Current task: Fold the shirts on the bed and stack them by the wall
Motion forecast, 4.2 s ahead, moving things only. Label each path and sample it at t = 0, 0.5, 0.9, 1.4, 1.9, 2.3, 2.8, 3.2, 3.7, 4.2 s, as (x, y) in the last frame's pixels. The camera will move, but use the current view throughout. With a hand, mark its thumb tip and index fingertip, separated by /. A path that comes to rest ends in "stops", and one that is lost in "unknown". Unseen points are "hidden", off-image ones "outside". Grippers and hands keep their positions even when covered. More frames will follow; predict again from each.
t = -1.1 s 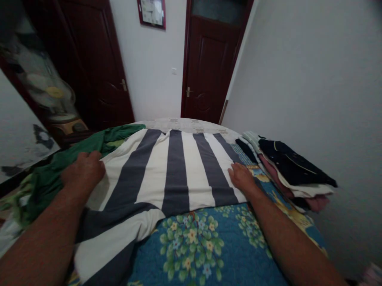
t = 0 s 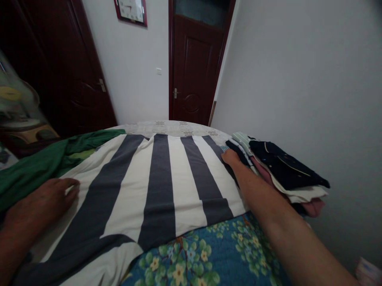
right hand: (223, 154)/(225, 155) (226, 153)/(226, 155) (227, 154)/(229, 152) (147, 193)/(148, 178) (206, 164)/(209, 159) (219, 165)/(223, 161) (219, 166)/(223, 161) (218, 166)/(222, 161) (174, 187)/(172, 175) (202, 176)/(207, 167)

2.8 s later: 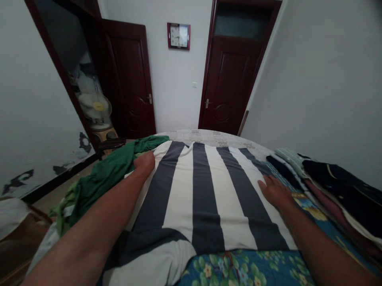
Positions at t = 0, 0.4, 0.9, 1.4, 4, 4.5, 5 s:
gray and white striped shirt: (204, 193) (202, 192) (205, 188) (206, 187) (214, 203) (210, 178) (210, 170)
left hand: (152, 157)/(150, 157) (164, 156)/(166, 155) (210, 194)/(208, 180) (182, 192)/(179, 178) outside (149, 171)/(148, 172) (155, 177)/(147, 167)
right hand: (261, 181)/(265, 176) (260, 181)/(263, 176) (216, 195)/(213, 182) (244, 190)/(247, 180) (328, 246)/(317, 235) (290, 169)/(286, 174) (273, 177)/(273, 172)

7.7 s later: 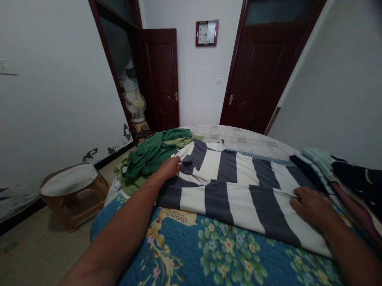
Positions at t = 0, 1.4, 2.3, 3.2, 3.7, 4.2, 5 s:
gray and white striped shirt: (227, 184) (225, 179) (223, 177) (225, 180) (226, 181) (235, 179) (237, 178)
left hand: (179, 165)/(180, 163) (164, 176)/(164, 170) (163, 177)/(157, 179) (175, 166)/(172, 163) unknown
right hand: (292, 196)/(292, 196) (307, 192)/(308, 180) (279, 188)/(278, 184) (291, 192)/(295, 190) (289, 192)/(290, 188) (210, 178)/(211, 165) (212, 157)/(212, 161)

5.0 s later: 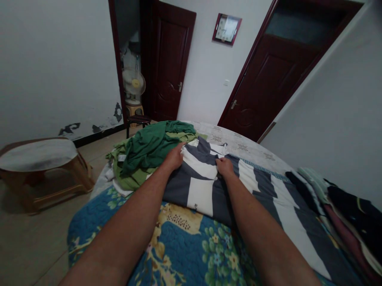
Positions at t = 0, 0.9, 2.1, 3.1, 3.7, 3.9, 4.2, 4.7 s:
gray and white striped shirt: (242, 187) (241, 190) (236, 189) (227, 184) (225, 184) (223, 184) (224, 185) (225, 187)
left hand: (182, 155)/(186, 143) (174, 153)/(177, 150) (192, 167)/(193, 158) unknown
right hand: (217, 160)/(215, 164) (226, 177)/(227, 179) (206, 185)/(209, 171) (259, 197)/(266, 189) (256, 180)/(254, 174) (256, 174)/(256, 169) (258, 170)/(259, 167) (262, 170)/(261, 168)

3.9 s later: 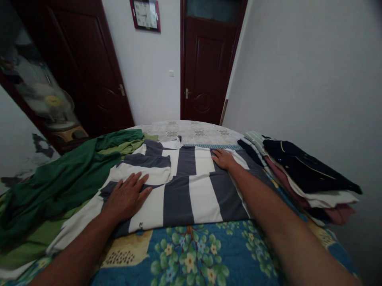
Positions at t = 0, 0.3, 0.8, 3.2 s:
gray and white striped shirt: (184, 181) (187, 181) (187, 184) (190, 187)
left hand: (149, 189)/(148, 176) (148, 190)/(148, 177) (151, 188)/(153, 176) (144, 180)/(135, 164)
right hand: (213, 156)/(213, 151) (215, 152)/(216, 148) (217, 150)/(217, 148) (168, 193)/(154, 196)

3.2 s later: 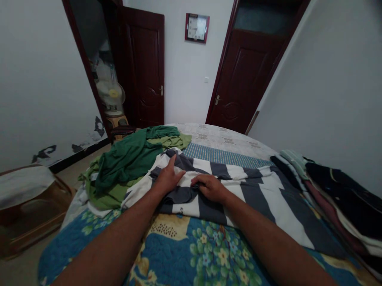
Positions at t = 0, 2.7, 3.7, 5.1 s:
gray and white striped shirt: (222, 187) (214, 190) (208, 188) (219, 189)
left hand: (183, 171)/(175, 155) (165, 160)/(166, 151) unknown
right hand: (201, 187)/(190, 186) (281, 166)/(278, 164) (293, 182)/(291, 181) (302, 198)/(296, 191)

